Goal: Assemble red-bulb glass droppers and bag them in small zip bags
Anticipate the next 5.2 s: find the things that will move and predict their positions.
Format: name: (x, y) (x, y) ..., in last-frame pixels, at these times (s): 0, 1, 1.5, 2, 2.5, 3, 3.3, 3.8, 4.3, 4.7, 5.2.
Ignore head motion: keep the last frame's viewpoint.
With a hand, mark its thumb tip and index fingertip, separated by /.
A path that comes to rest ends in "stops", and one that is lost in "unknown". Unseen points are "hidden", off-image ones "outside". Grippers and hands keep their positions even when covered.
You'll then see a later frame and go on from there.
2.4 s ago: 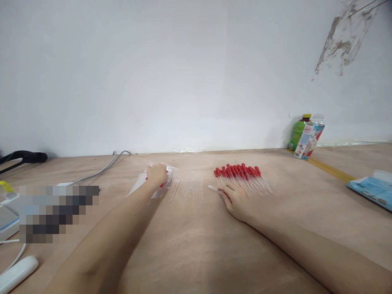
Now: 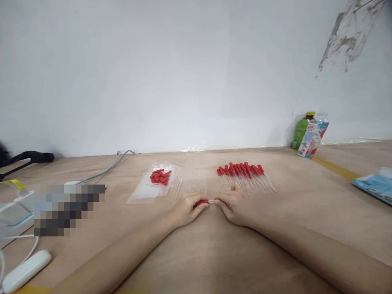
red rubber bulb: (203, 202) (232, 169) hidden hidden hidden hidden hidden hidden hidden hidden hidden
clear glass dropper tube: hidden hidden hidden (213, 184) (219, 187) (219, 188) (218, 188) (214, 190) (213, 192) (212, 194) (212, 200)
red rubber bulb: hidden hidden hidden hidden hidden hidden hidden (200, 191) (200, 190) (200, 193) (202, 200)
left hand: (207, 204)/(210, 203) (203, 201)/(206, 193) (203, 201)/(207, 193) (189, 185)/(189, 183) (167, 173)/(164, 176) (166, 171)/(164, 174) (165, 173)/(164, 175) (198, 192)/(203, 191) (200, 192)/(204, 193) (204, 196)/(205, 196) (206, 202)/(208, 204)
right hand: (218, 200)/(217, 205) (231, 171)/(233, 178) (215, 178)/(219, 181) (217, 187)/(218, 189) (227, 189)/(228, 192) (227, 189)/(226, 192) (226, 190)/(226, 192) (223, 192)/(216, 190) (220, 197)/(214, 193) (218, 200)/(214, 199) (221, 200)/(216, 202)

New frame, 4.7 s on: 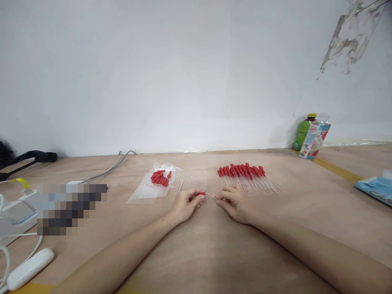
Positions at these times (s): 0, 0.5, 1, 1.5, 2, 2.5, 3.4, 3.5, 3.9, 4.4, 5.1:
red rubber bulb: (201, 194) (203, 201) (203, 204) (204, 202) (233, 178) (229, 170) hidden hidden hidden hidden hidden
clear glass dropper tube: hidden hidden hidden hidden hidden hidden hidden hidden (221, 190) (218, 195) (214, 197)
left hand: (205, 196)/(206, 196) (207, 203)/(208, 205) (208, 206)/(209, 206) (208, 205)/(211, 202) (198, 198)/(200, 195) (198, 198)/(202, 193) (174, 171)/(169, 170) (172, 171)/(167, 170) (172, 169)/(169, 168) (204, 197)/(208, 194) (207, 198)/(209, 196)
right hand: (219, 200)/(215, 200) (222, 201)/(217, 203) (219, 202)/(217, 206) (216, 201)/(216, 206) (230, 180)/(235, 188) (228, 172)/(234, 179) (216, 177)/(220, 182) (217, 176)/(221, 181) (222, 189)/(224, 191) (223, 198)/(218, 196) (219, 200)/(215, 199)

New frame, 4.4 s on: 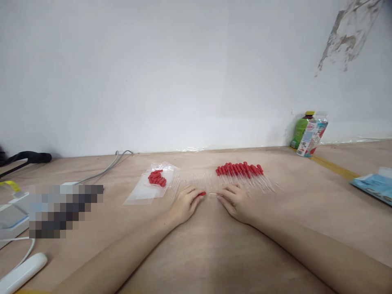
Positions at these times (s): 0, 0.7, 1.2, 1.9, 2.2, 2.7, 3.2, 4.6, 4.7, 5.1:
red rubber bulb: (202, 194) (202, 195) (204, 202) (204, 198) (204, 200) (205, 200) (205, 199) (207, 200) (207, 199) (204, 201)
left hand: (202, 197)/(206, 194) (204, 198)/(206, 196) (207, 204)/(208, 203) (204, 201)/(207, 197) (205, 203)/(209, 199) (208, 204)/(211, 198) (205, 202)/(207, 199) (203, 198)/(202, 209) (203, 199)/(202, 209) (210, 209)/(211, 198)
right hand: (221, 197)/(216, 196) (217, 200)/(213, 199) (217, 200)/(217, 204) (217, 200)/(211, 197) (216, 201)/(211, 201) (213, 201)/(208, 201) (216, 201)/(210, 199) (221, 201)/(211, 199) (220, 201)/(211, 200) (214, 203)/(209, 203)

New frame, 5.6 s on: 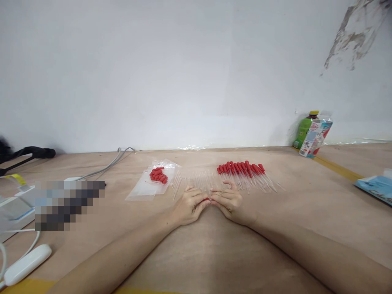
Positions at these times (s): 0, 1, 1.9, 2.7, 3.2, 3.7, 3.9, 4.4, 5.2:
red rubber bulb: (207, 200) (216, 179) (237, 165) hidden hidden hidden hidden hidden hidden
clear glass dropper tube: hidden hidden hidden (216, 178) (219, 184) (219, 186) (215, 192) (214, 193) (212, 197)
red rubber bulb: hidden hidden hidden hidden hidden (182, 170) (200, 189) (201, 192) (202, 197)
left hand: (209, 202)/(211, 204) (199, 197)/(200, 191) (199, 197)/(200, 194) (162, 167)/(159, 165) (163, 172)/(161, 169) (180, 170)/(183, 169) (197, 188)/(202, 189) (204, 195)/(206, 191) (206, 199)/(208, 197)
right hand: (214, 202)/(210, 201) (227, 184)/(227, 186) (237, 169)/(239, 169) (220, 181)/(223, 182) (224, 187)/(221, 183) (224, 188)/(220, 187) (221, 194)/(218, 193) (218, 197)/(215, 196) (218, 197)/(215, 196)

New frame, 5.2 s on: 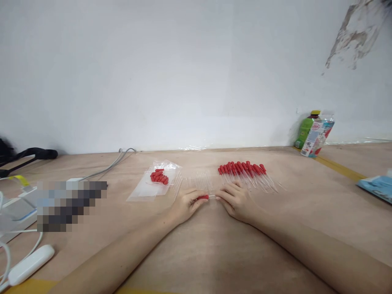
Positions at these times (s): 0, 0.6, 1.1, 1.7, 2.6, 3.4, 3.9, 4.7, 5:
red rubber bulb: (203, 197) (204, 200) (204, 202) (201, 198) (232, 171) hidden hidden hidden hidden
clear glass dropper tube: hidden hidden hidden hidden hidden hidden (216, 170) (221, 192) (219, 194)
left hand: (207, 199)/(210, 197) (208, 203)/(211, 202) (210, 205)/(214, 202) (205, 202)/(207, 199) (196, 194)/(202, 187) (168, 174)/(168, 174) (166, 179)/(164, 181) (207, 200)/(210, 196) (205, 195)/(209, 196)
right hand: (219, 198)/(216, 196) (218, 201)/(216, 204) (215, 202)/(211, 204) (219, 198)/(216, 201) (230, 173)/(234, 180) (218, 175)/(221, 179) (220, 173)/(223, 175) (228, 196)/(224, 194) (226, 196)/(221, 195)

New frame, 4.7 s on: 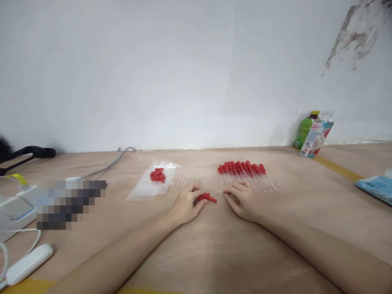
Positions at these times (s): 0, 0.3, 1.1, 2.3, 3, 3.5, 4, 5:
clear glass dropper tube: (220, 192) (218, 194) (215, 197) (214, 199) (213, 203) (213, 203) (231, 171) hidden
red rubber bulb: (203, 196) (202, 193) (205, 196) (203, 200) (203, 204) (204, 203) (224, 163) hidden
left hand: (206, 200)/(209, 196) (205, 195)/(208, 196) (206, 198)/(210, 195) (208, 202)/(211, 201) (210, 206)/(213, 204) (209, 204)/(214, 202) (204, 200)/(209, 191) (196, 190)/(196, 187)
right hand: (228, 195)/(223, 194) (225, 196)/(220, 195) (222, 200)/(215, 199) (223, 199)/(218, 200) (218, 202)/(218, 208) (216, 201)/(217, 211) (230, 174)/(233, 181) (209, 190)/(216, 190)

